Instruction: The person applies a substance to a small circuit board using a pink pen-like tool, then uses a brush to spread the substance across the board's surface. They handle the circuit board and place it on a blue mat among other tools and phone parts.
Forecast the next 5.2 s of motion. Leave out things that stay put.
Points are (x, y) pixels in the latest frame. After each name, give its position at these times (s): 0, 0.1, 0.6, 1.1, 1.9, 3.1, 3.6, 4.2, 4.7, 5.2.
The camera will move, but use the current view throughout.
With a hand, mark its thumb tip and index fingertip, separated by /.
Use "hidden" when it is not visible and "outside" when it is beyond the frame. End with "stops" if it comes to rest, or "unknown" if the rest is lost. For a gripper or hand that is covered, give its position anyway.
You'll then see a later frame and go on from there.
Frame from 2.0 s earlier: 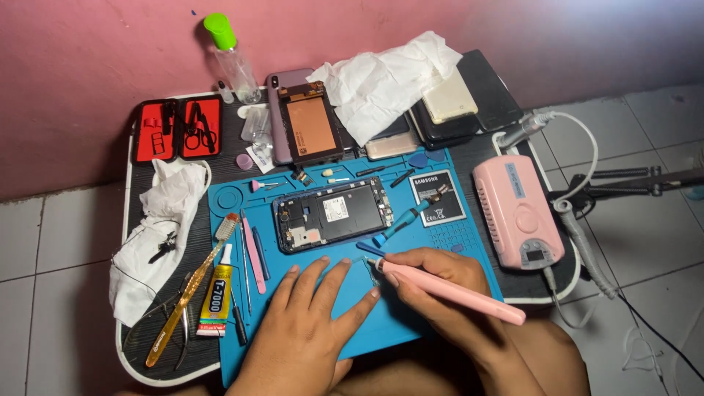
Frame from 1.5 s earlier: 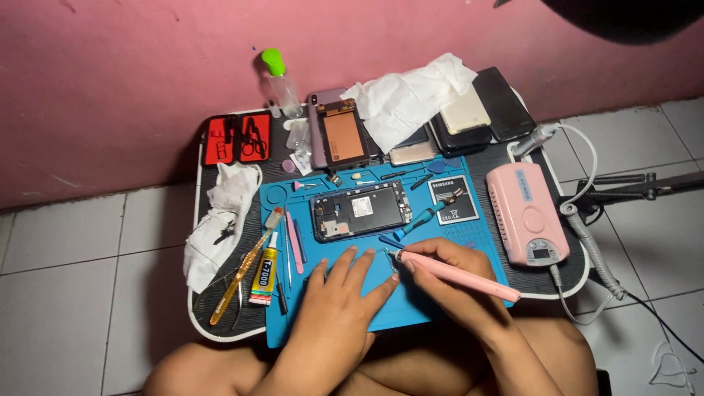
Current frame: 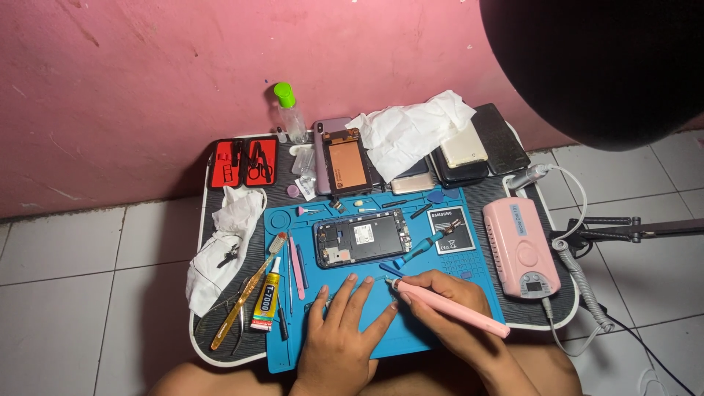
pink pen-like rotary tool: (451, 307) (451, 308) (451, 306) (449, 309) (451, 308) outside outside outside (363, 365) (364, 366)
orange toothbrush: (248, 293) (248, 293) (248, 293) (248, 293) (248, 293) (248, 293) (235, 310) (329, 297) (434, 335) (404, 352)
small rotary tool bit: (387, 280) (388, 281) (387, 278) (387, 281) (387, 279) (355, 341) (257, 358) (312, 356) (367, 330) (361, 325)
left hand: (362, 340)/(396, 308) (363, 343)/(396, 307) (363, 338)/(396, 304) (362, 345)/(396, 306) (364, 338)/(397, 306) (372, 363)/(393, 340) (254, 383)/(271, 345) (311, 393)/(317, 343) (359, 359)/(374, 324) (363, 363)/(380, 329)
right hand: (406, 296)/(399, 286) (407, 296)/(400, 288) (406, 294)/(399, 283) (406, 297)/(399, 286) (405, 295)/(399, 284) outside (265, 277)/(265, 280) (350, 276)/(342, 263) (446, 339)/(435, 335) (415, 356)/(405, 352)

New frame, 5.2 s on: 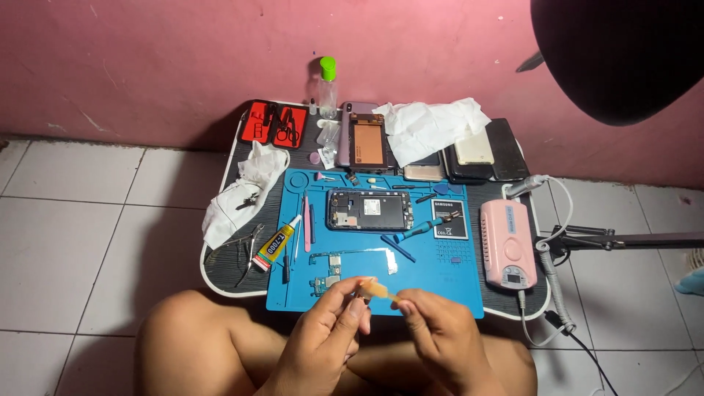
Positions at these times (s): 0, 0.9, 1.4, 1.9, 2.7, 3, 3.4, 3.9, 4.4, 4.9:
pink pen-like rotary tool: (357, 308) (375, 309) (392, 322) (398, 319) (428, 308) (440, 310) (438, 295) (349, 277) (398, 288) (384, 291)
orange toothbrush: (396, 300) (397, 327) (423, 339) (431, 336) (456, 330) (468, 336) (460, 317) (379, 304) (429, 318) (421, 321)
small translucent pink cap: (315, 157) (315, 157) (315, 157) (315, 157) (315, 157) (315, 157) (315, 157) (315, 157) (332, 196) (360, 256)
small rotary tool bit: (362, 273) (355, 262) hidden hidden (331, 179) (333, 181) hidden hidden hidden hidden
left hand: (359, 303)/(376, 283) (355, 283)/(367, 269) (360, 280)/(362, 287) (367, 280)/(365, 290) (327, 183)/(331, 180) (325, 182)/(330, 181) (335, 233)/(298, 266) (323, 238)/(347, 225) (310, 161)/(322, 156) (355, 259)/(365, 246)
right hand: (405, 306)/(394, 307) (379, 332)/(378, 353) (394, 339)/(391, 346) (405, 337)/(403, 344) (433, 326)/(423, 329) (444, 334)/(435, 330) (446, 321)/(431, 313) (360, 306)/(350, 314) (409, 316)/(393, 320) (403, 319)/(397, 331)

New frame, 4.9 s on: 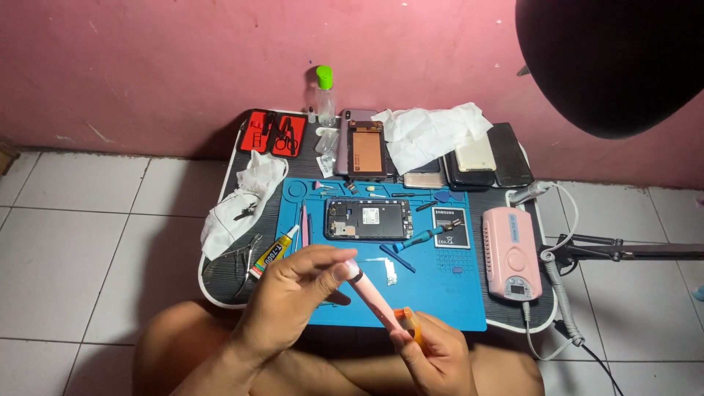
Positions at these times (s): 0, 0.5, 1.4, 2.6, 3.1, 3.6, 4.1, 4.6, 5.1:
pink pen-like rotary tool: (376, 303) (362, 276) (283, 177) stops
orange toothbrush: (416, 333) (398, 327) (431, 306) (399, 306) (381, 323) (379, 328) (387, 325) (427, 302) (436, 300)
clear spray bottle with green top: (324, 96) (324, 96) (324, 96) (368, 251) (347, 312) (334, 296) (350, 300) (320, 104) (331, 97)
small translucent pink cap: (351, 267) (347, 216) hidden (322, 170) stops
left hand: (347, 270)/(358, 257) (354, 237)/(342, 190) (313, 184)/(316, 165) (365, 268)/(391, 253) (362, 325)/(360, 301) (350, 306)/(348, 285) (363, 309)/(363, 291) (316, 87)/(328, 66) (336, 92)/(333, 64)
right hand: (398, 330)/(393, 342) (381, 324)/(379, 291) (422, 314)/(420, 305) (399, 316)/(390, 279) (387, 341)/(370, 306) (385, 345)/(371, 313) (390, 337)/(377, 306) (425, 317)/(409, 315) (432, 310)/(425, 322)

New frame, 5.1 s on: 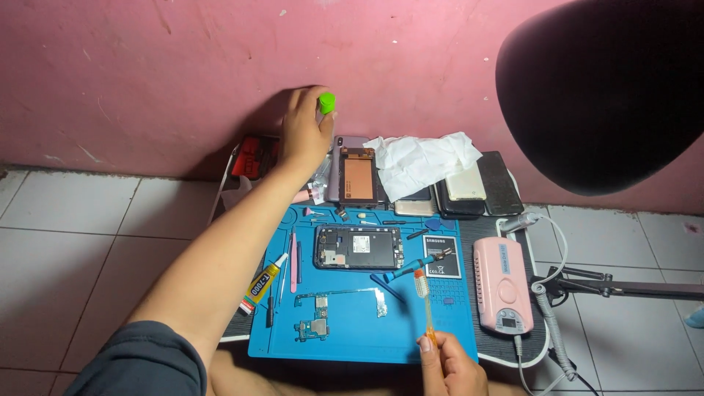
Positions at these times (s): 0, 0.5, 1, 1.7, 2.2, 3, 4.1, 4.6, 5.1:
orange toothbrush: (429, 328) (396, 296) (422, 287) (454, 345) (427, 353) (404, 341) (404, 340) (417, 326) (399, 338)
small blue circuit board: (316, 317) (316, 317) (302, 344) (328, 360) (363, 338) (372, 348) (378, 317) (403, 320) (387, 304)
left hand: (330, 116)/(328, 90) (326, 115)/(318, 90) (277, 313)/(278, 285) (270, 313)/(329, 257) (346, 256)/(404, 261) (360, 264)/(417, 273) (363, 244)/(419, 250) (370, 242)/(431, 252) (345, 240)/(411, 234)
right hand: (425, 339)/(419, 350) (374, 315)/(401, 323) (390, 302)/(414, 316) (420, 338)/(442, 367) (441, 383)/(438, 342) (412, 363)/(405, 341) (414, 360)/(406, 341) (426, 344)/(420, 326) (413, 362)/(403, 343)

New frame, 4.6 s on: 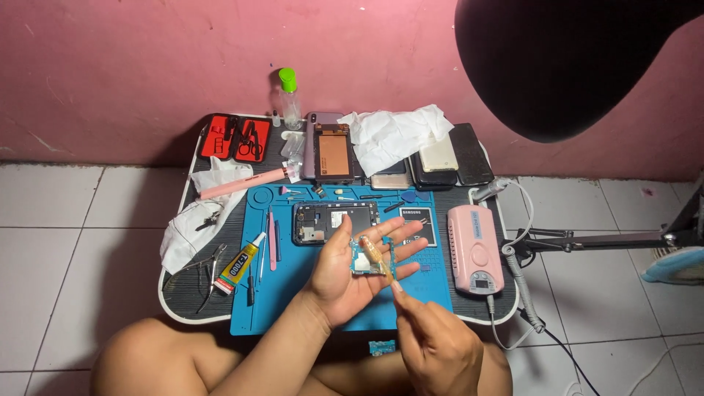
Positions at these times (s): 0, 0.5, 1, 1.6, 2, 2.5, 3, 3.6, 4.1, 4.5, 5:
orange toothbrush: (394, 287) (378, 299) (387, 288) (389, 289) (388, 292) (395, 270) (381, 296) (374, 296) (372, 290) (355, 297) (383, 285)
small blue circuit board: (370, 257) (361, 250) (349, 250) (346, 251) (348, 250) (356, 261) (341, 252) (344, 252) (346, 252) (341, 248) (333, 252)
left hand: (346, 211)/(406, 219) (322, 210)/(386, 202) (309, 213)/(369, 200) (305, 212)/(365, 198) (310, 210)/(371, 199) (325, 216)/(382, 212) (309, 208)/(365, 201) (306, 211)/(363, 199) (305, 214)/(361, 198) (296, 221)/(347, 196) (285, 217)/(339, 195)
right hand: (403, 303)/(397, 287) (391, 321)/(382, 303) (401, 314)/(390, 292) (404, 315)/(396, 293) (405, 316)/(395, 296) (409, 291)/(398, 274) (395, 320)/(386, 300) (387, 319)/(378, 299) (384, 316)/(377, 293) (373, 321)/(362, 304) (398, 313)/(388, 292)

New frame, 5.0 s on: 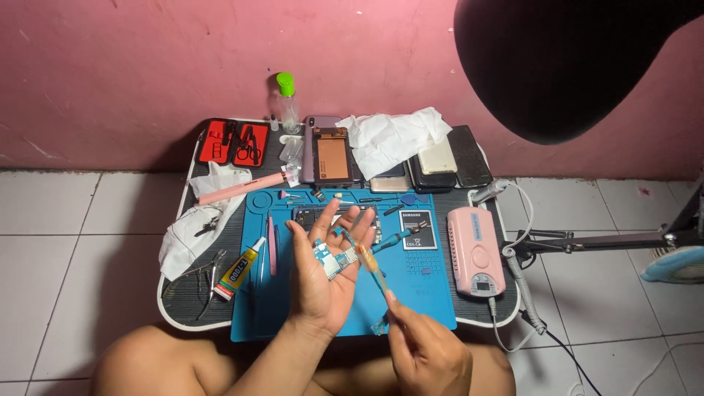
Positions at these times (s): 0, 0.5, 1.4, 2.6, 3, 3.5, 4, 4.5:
orange toothbrush: (385, 289) (422, 273) (408, 272) (400, 294) (396, 291) (395, 288) (401, 287) (390, 294)
small blue circuit board: (334, 257) (320, 290) (387, 380) (377, 331) (376, 333) (372, 337) (373, 335) (369, 342)
left hand: (285, 224)/(338, 200) (260, 308)/(272, 236) (390, 284)/(421, 275) (335, 240)/(394, 237) (344, 244)/(385, 237) (349, 249)/(384, 240) (349, 249)/(383, 238) (345, 250)/(380, 244)
right hand: (401, 317)/(390, 297) (400, 284)/(403, 290) (404, 290)/(407, 278) (410, 316)/(405, 292) (405, 318)/(401, 292) (406, 317)/(401, 290) (411, 314)/(406, 287) (403, 317)/(397, 294)

